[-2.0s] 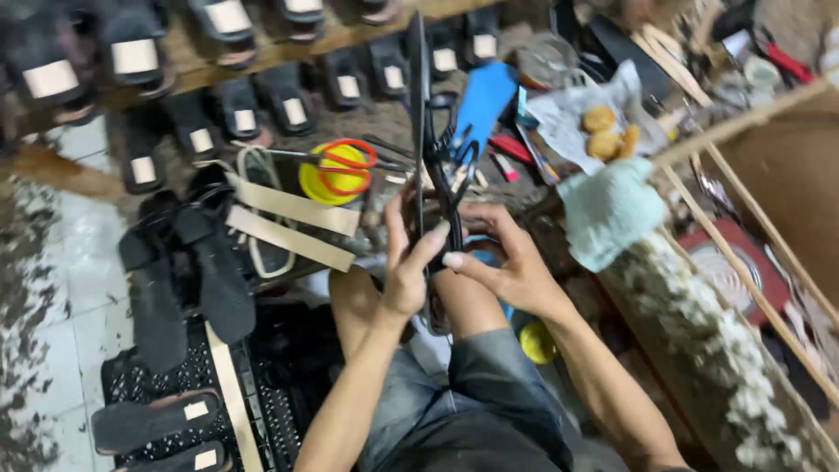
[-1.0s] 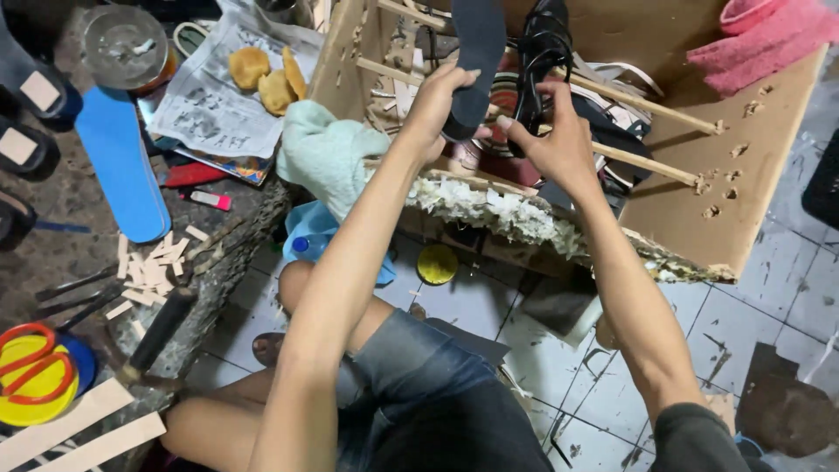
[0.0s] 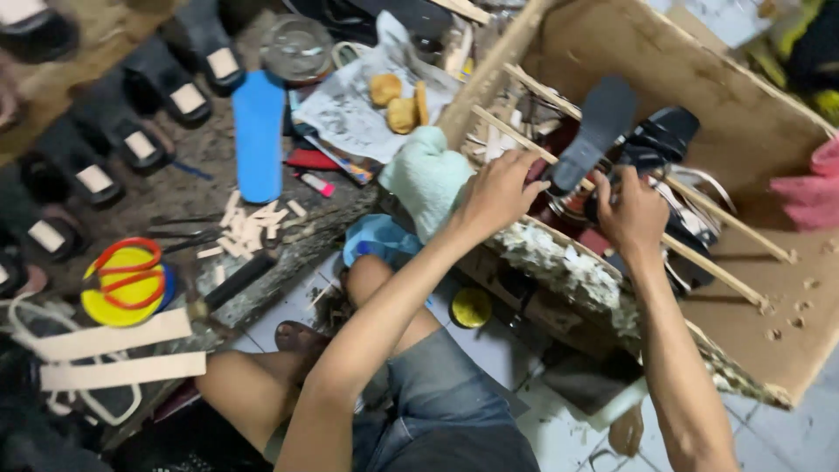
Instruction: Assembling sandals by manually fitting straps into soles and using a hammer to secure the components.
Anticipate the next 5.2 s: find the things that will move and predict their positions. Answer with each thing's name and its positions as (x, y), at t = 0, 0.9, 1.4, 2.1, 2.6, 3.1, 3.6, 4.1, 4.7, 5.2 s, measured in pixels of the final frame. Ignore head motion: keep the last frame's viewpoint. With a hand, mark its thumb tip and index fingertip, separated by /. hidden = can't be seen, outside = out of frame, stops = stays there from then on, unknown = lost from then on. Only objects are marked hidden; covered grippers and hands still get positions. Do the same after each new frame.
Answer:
black strappy sandal: (649, 151) (650, 138) (650, 138) (650, 138) (650, 138) (650, 138) (650, 138) (691, 196) (741, 163) (741, 163)
dark grey textured outsole: hidden hidden hidden hidden outside (427, 141) (571, 127) (573, 96) (569, 91) (569, 88)
black strappy sandal: hidden hidden hidden outside (83, 251) (480, 162) (665, 158) (657, 153) stops
left hand: (541, 184)/(541, 156) outside unknown
right hand: (597, 178)/(615, 177) outside outside outside (177, 419)/(171, 369) (443, 297)/(476, 228) (622, 217)/(674, 191) (642, 228)/(693, 219) (599, 199)/(620, 172) (558, 184)/(566, 148)

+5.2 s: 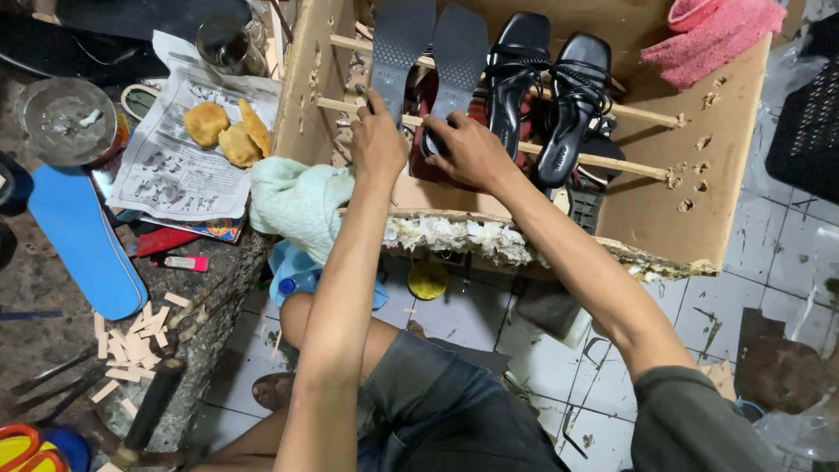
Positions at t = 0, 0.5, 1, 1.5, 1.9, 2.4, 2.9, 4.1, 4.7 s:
black strappy sandal: (514, 81) (509, 89) (500, 106) (509, 105) (512, 105) (513, 106) (511, 115) (538, 69) (539, 69)
left hand: (400, 138)/(367, 93) (401, 163)/(445, 100) (435, 155)/(463, 114) (446, 158)/(457, 114) stops
right hand: (435, 159)/(425, 118) (527, 103)/(513, 39) (527, 89)/(512, 53) (520, 92)/(509, 79) (513, 90)/(505, 82) (513, 92)/(507, 83) (523, 100)/(519, 76) (545, 54)/(533, 45) (546, 62)/(534, 46)

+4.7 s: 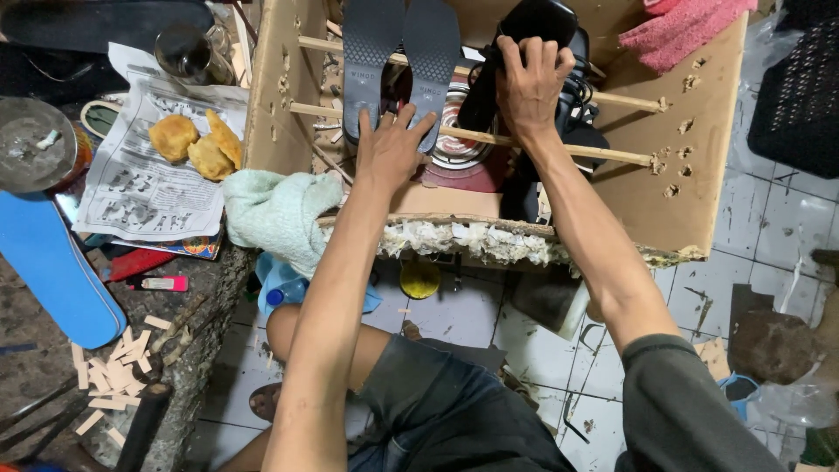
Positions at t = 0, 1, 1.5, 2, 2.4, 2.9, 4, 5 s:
black strappy sandal: (511, 63) (501, 87) (490, 94) (488, 93) (492, 103) (477, 109) stops
right hand: (519, 55)/(505, 40) (508, 67)/(509, 68) (490, 82)/(491, 84) (492, 81)/(487, 80) (488, 80)/(491, 84) (489, 97)/(476, 73) (490, 96)/(480, 65) (490, 95)/(480, 65)

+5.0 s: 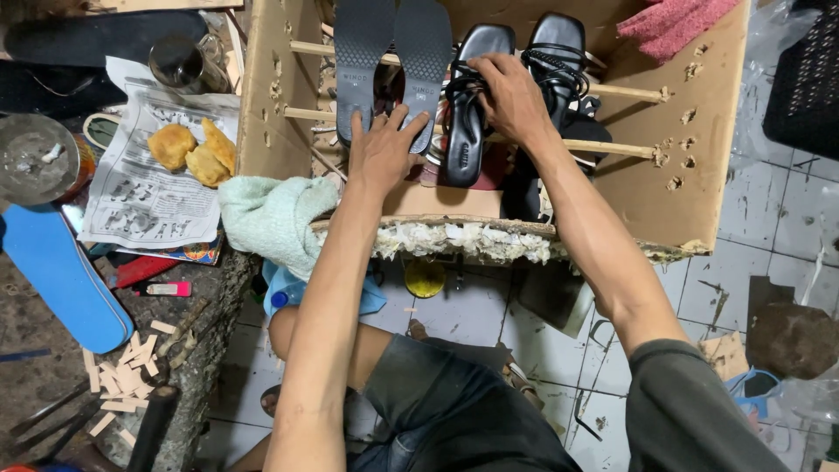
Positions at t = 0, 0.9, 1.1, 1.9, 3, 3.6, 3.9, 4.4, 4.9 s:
black strappy sandal: (472, 105) (470, 111) (468, 113) (465, 115) (506, 62) (509, 61) (507, 61) (516, 57) (431, 266)
left hand: (425, 160)/(426, 113) (422, 160)/(426, 112) (423, 161)/(426, 113) (422, 159)/(427, 111) (426, 159)/(427, 112) (425, 159)/(427, 113) (427, 160)/(423, 109) (417, 159)/(411, 86) (390, 346)/(361, 292)
right hand: (483, 91)/(472, 60) (480, 77)/(471, 76) (475, 77)/(468, 77) (477, 75)/(474, 78) (496, 60)/(494, 42) (501, 58)/(493, 45) (495, 58)/(493, 46) (524, 51)/(526, 27) (398, 294)/(402, 285)

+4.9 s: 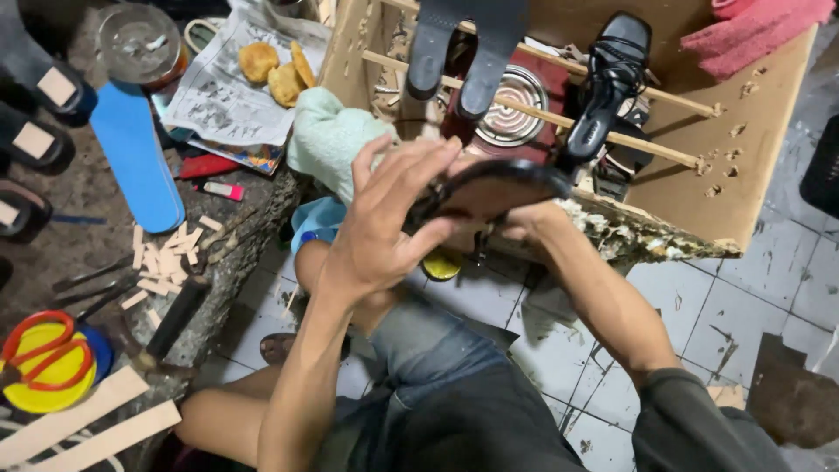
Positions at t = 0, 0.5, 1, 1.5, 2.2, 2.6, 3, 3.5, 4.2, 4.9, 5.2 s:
black strappy sandal: (488, 191) (337, 399) (314, 415) (283, 423) (303, 403) (316, 393) (332, 393) (224, 427) (264, 410) (271, 403) (265, 417)
hammer with black handle: (168, 330) (168, 330) (170, 333) (313, 335) (309, 330) (314, 315) (344, 328) (337, 329) (305, 301) (319, 327) (338, 323)
left hand: (460, 218)/(452, 153) (338, 384)/(331, 374) (292, 406)/(290, 400) (264, 397)/(267, 387) (286, 384)/(287, 379) (294, 379)/(294, 377) (308, 375)/(306, 372) (220, 445)/(206, 447) (262, 437)/(252, 440) (270, 432)/(262, 436) (281, 462)/(290, 470)
right hand: (452, 213)/(457, 204) (300, 365)/(294, 343) (164, 351)/(127, 352) (278, 386)/(281, 379) (261, 383)/(269, 369) (274, 358)/(305, 394) (314, 362)/(339, 373) (296, 382)/(322, 400) (262, 363)/(274, 373) (280, 372)/(307, 397) (312, 359)/(332, 373)

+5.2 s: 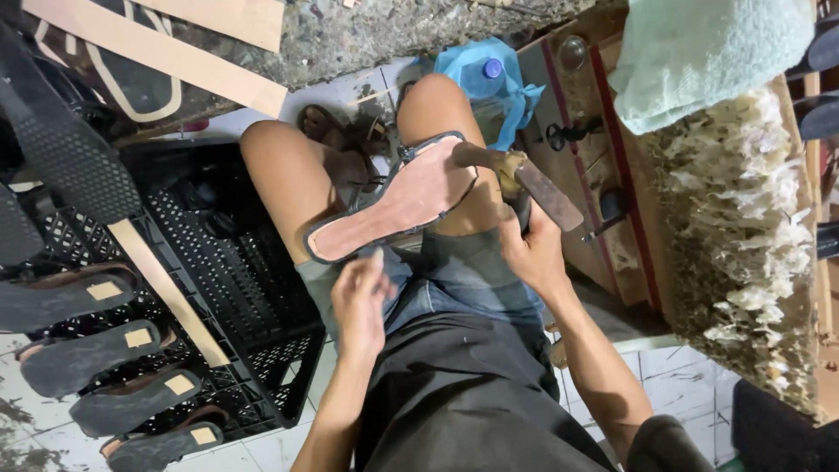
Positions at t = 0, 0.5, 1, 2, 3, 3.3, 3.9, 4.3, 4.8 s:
black strappy sandal: (393, 202) (418, 221) (420, 232) (419, 239) (417, 245) (419, 229) (417, 228) (412, 202) (403, 191)
hammer with black handle: (514, 186) (556, 185) (544, 176) (522, 221) (503, 248) (511, 237) (380, 111) (320, 40) (327, 38)
left hand: (379, 255)/(377, 268) (419, 217)/(405, 224) (416, 223)/(402, 236) (417, 223)/(404, 241) (420, 228)/(409, 240) (423, 293)/(376, 265) (387, 260)/(378, 226) (370, 231)/(353, 205) (360, 221)/(346, 200)
right hand: (507, 201)/(509, 231) (542, 197)/(521, 233) (537, 196)/(522, 221) (512, 237)/(510, 278) (488, 257)/(500, 241) (500, 254)/(504, 284) (388, 146)/(399, 114) (339, 61)/(329, 22) outside

